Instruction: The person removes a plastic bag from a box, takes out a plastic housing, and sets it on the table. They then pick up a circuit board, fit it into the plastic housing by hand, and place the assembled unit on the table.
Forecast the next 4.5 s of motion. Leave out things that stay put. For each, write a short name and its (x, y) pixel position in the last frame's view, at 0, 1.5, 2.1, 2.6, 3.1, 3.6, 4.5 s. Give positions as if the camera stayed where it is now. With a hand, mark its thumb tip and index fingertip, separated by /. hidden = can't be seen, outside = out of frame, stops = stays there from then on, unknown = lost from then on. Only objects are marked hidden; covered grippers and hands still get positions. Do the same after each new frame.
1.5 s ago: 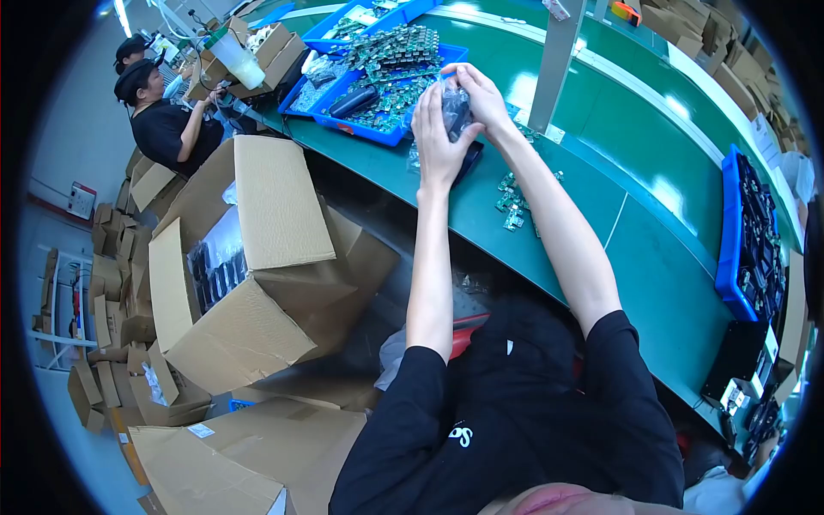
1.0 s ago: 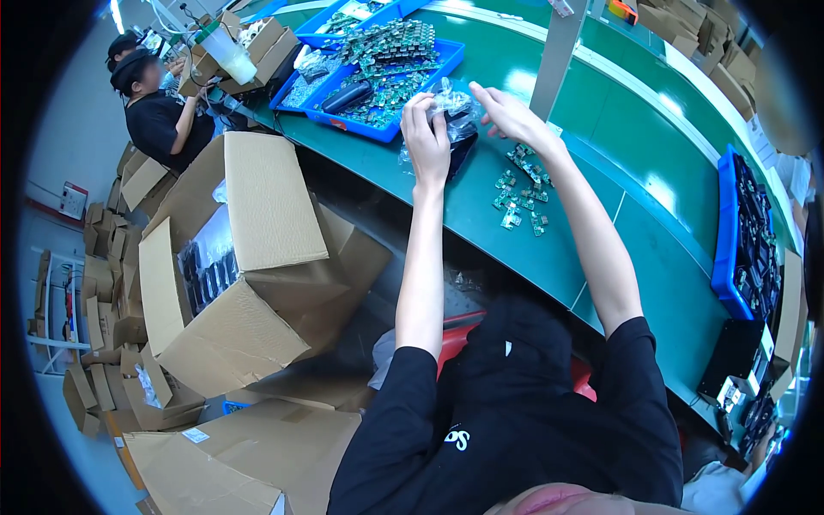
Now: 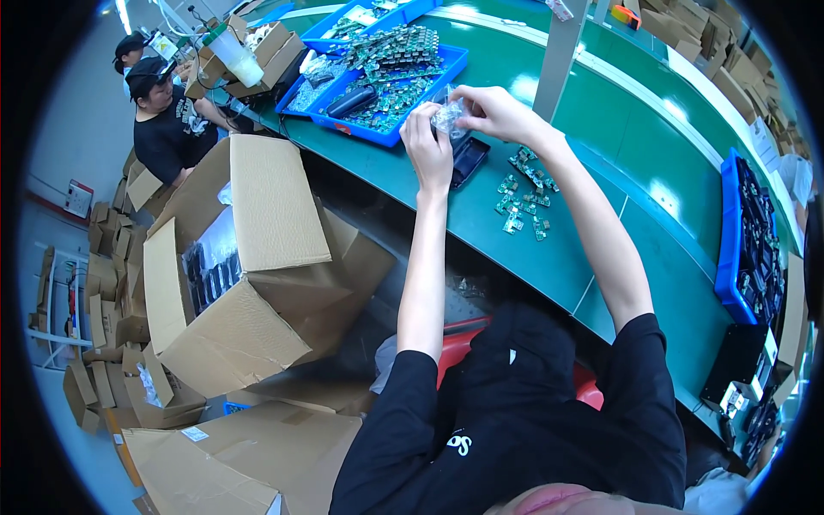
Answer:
clear plastic bag: (448, 116) (417, 138) (395, 503) (383, 483) hidden hidden hidden
stack of dark plastic housings: (448, 131) hidden (455, 153) stops
clear plastic bag: hidden hidden hidden hidden hidden (263, 243) (213, 228)
left hand: (447, 121)/(436, 106) (413, 147)/(400, 113) (434, 467)/(428, 457) (421, 434)/(413, 446) (213, 245)/(198, 241) (272, 231)/(252, 232) (180, 212)/(186, 215)
right hand: (455, 111)/(452, 101) (467, 107)/(461, 99) (446, 328)/(429, 329) (451, 313)/(441, 312) (445, 310)/(441, 308) (444, 300)/(440, 297) (438, 294)/(434, 291)

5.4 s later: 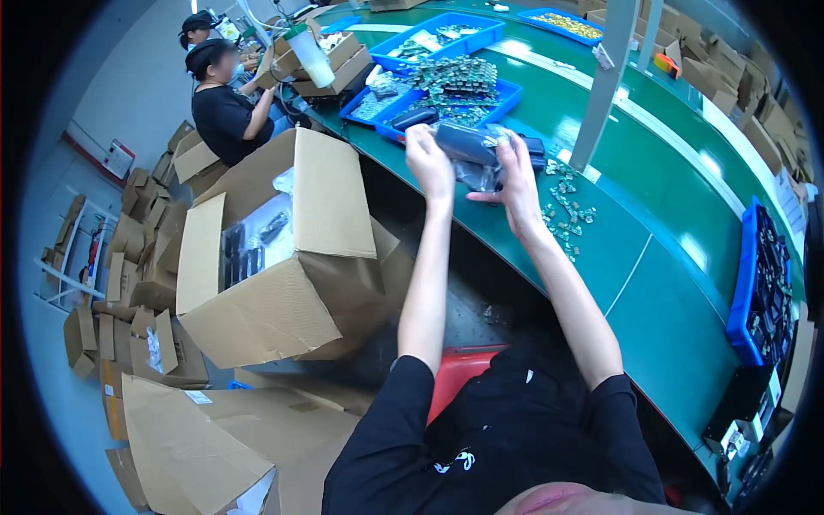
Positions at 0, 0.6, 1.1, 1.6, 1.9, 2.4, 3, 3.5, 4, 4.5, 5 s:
clear plastic bag: (471, 152) (509, 139) (511, 143) (504, 132) (500, 120) (491, 135) (466, 137) (477, 131) (488, 116) (495, 109) (523, 86)
stack of dark plastic housings: (466, 143) (509, 141) (507, 149) (500, 156) (510, 147) (493, 147) (472, 151) (483, 147) (494, 144) (491, 147) (504, 146)
left hand: (419, 124)/(432, 130) (464, 140)/(476, 126) (461, 140)/(459, 126) (506, 146)/(473, 126) (532, 150)/(485, 121) (514, 145)/(478, 130) (495, 145)/(456, 137) (506, 148)/(460, 133) (516, 150)/(461, 126) (509, 143)/(464, 129) (521, 146)/(480, 125)
right hand: (508, 135)/(498, 128) (537, 128)/(536, 116) (536, 143)/(534, 132) (521, 145)/(518, 134) (510, 127)/(500, 113) (557, 143)/(552, 137) (501, 151)/(481, 131) (480, 146)/(481, 113) (500, 119)/(498, 108) (509, 99)/(515, 88) (541, 82)/(540, 76)

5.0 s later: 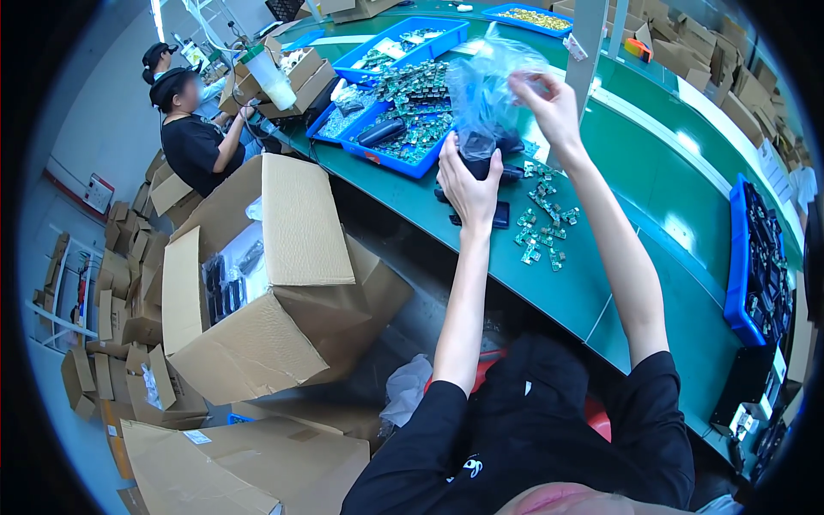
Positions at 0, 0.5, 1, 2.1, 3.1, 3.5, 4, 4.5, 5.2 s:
clear plastic bag: (492, 88) (593, 71) (609, 77) (606, 79) (480, 216) (477, 338) outside hidden hidden
stack of dark plastic housings: (476, 154) (491, 160) (520, 151) (523, 158) stops
left hand: (495, 151)/(450, 133) (490, 154)/(474, 138) (480, 128)/(476, 122) (522, 132)/(515, 127) (444, 190)/(456, 163) (474, 348)/(474, 334) outside (408, 410)/(400, 406) (259, 312)/(245, 300)
right hand: (511, 82)/(510, 75) (607, 84)/(605, 74) (625, 89)/(622, 79) (624, 88)/(621, 78) (478, 199)/(462, 181) (486, 290)/(444, 277) (517, 216)/(490, 191) (515, 233)/(486, 212) (452, 333)/(447, 329)

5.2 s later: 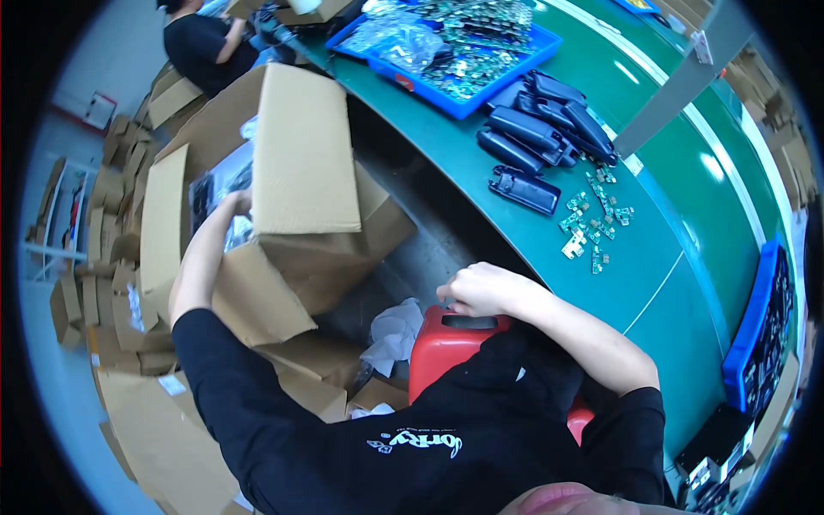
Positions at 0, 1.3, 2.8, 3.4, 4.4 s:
crumpled clear plastic bag: (406, 45) (399, 22) (363, 32) (363, 32) hidden
dark plastic housing: (439, 55) (437, 50) (500, 155) (523, 175) (501, 170)
left hand: (244, 239)/(231, 223) (454, 56)/(459, 38) (531, 159)/(556, 139) (573, 226)/(586, 184) (482, 67)/(464, 50)
right hand: (459, 302)/(454, 295) (450, 293)/(445, 290) (444, 291)/(438, 285) (451, 292)/(445, 287) (446, 286)/(438, 281)

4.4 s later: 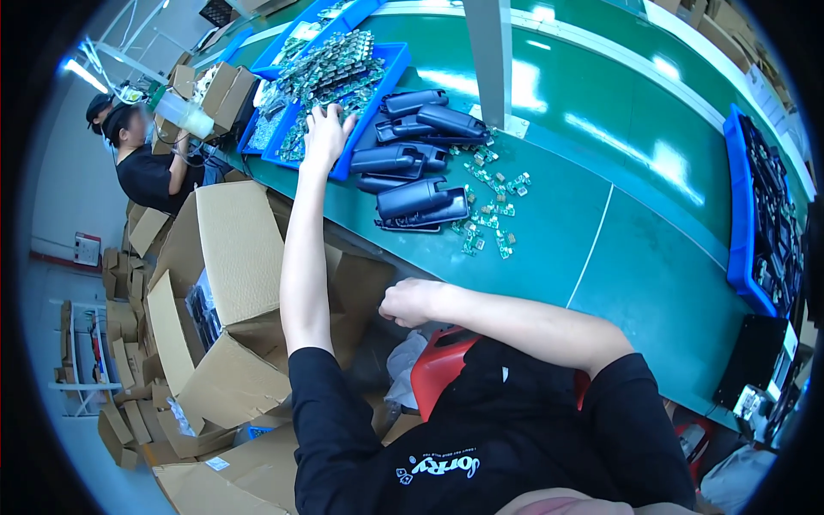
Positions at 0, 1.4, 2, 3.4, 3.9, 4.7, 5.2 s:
dark plastic housing: (413, 197) hidden (414, 181) (563, 246) (543, 250) (558, 250) (565, 255)
small green circuit board: hidden hidden (526, 191) (593, 240) (590, 247) (584, 247) (585, 243)
left hand: (351, 118)/(333, 111) (472, 197)/(469, 160) (406, 210)/(411, 175) (581, 242)/(584, 221) (583, 243)/(577, 232) (585, 249)/(577, 227) (582, 249)/(583, 237)
right hand: (399, 322)/(392, 319) (496, 296)/(481, 282) (537, 204)/(531, 185) (595, 247)/(601, 221) (590, 259)/(586, 237) (594, 256)/(594, 241) (593, 253)/(596, 238)

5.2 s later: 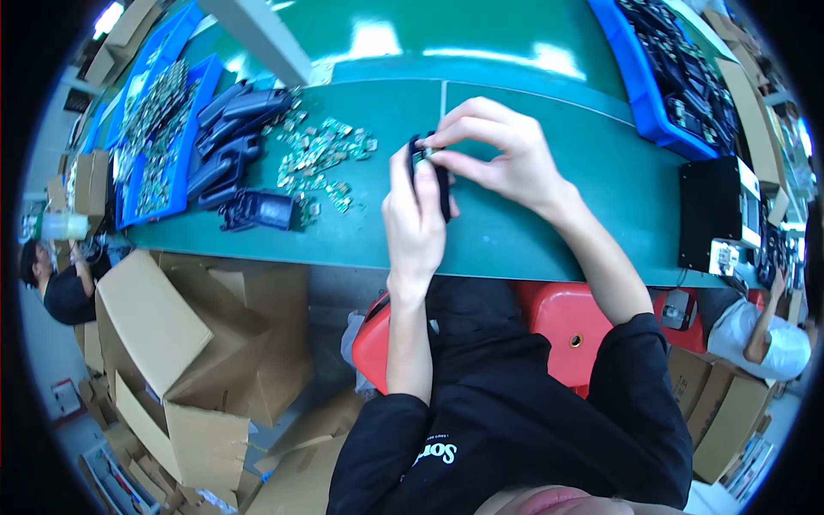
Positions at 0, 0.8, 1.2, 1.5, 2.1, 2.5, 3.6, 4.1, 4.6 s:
dark plastic housing: (430, 176) (425, 190) (420, 191) (423, 189) (423, 188) (424, 188) (396, 118) stops
dark plastic housing: (265, 210) (265, 210) (265, 210) (265, 210) (265, 210) (265, 210) (270, 212) (305, 250) (385, 201)
small green circuit board: (424, 153) (425, 161) (420, 162) (422, 157) (422, 155) (427, 149) hidden (409, 88) (409, 88)
small green circuit board: (364, 145) (364, 145) (364, 145) (364, 145) (364, 145) (364, 145) (364, 145) (387, 146) (422, 151)
left hand: (426, 162)/(430, 148) (403, 166)/(434, 157) (401, 164)/(431, 156) (400, 162)/(431, 151) (399, 162)/(431, 151) (408, 158)/(436, 152) (258, 220)/(230, 207) (285, 230)/(292, 203) (384, 186)/(380, 163)
right hand: (442, 161)/(434, 142) (439, 163)/(413, 138) (441, 164)/(413, 133) (441, 159)/(413, 130) (441, 164)/(414, 131) (444, 165)/(415, 128) (387, 129)/(363, 105) (370, 146)/(369, 138) (423, 152)/(413, 139)

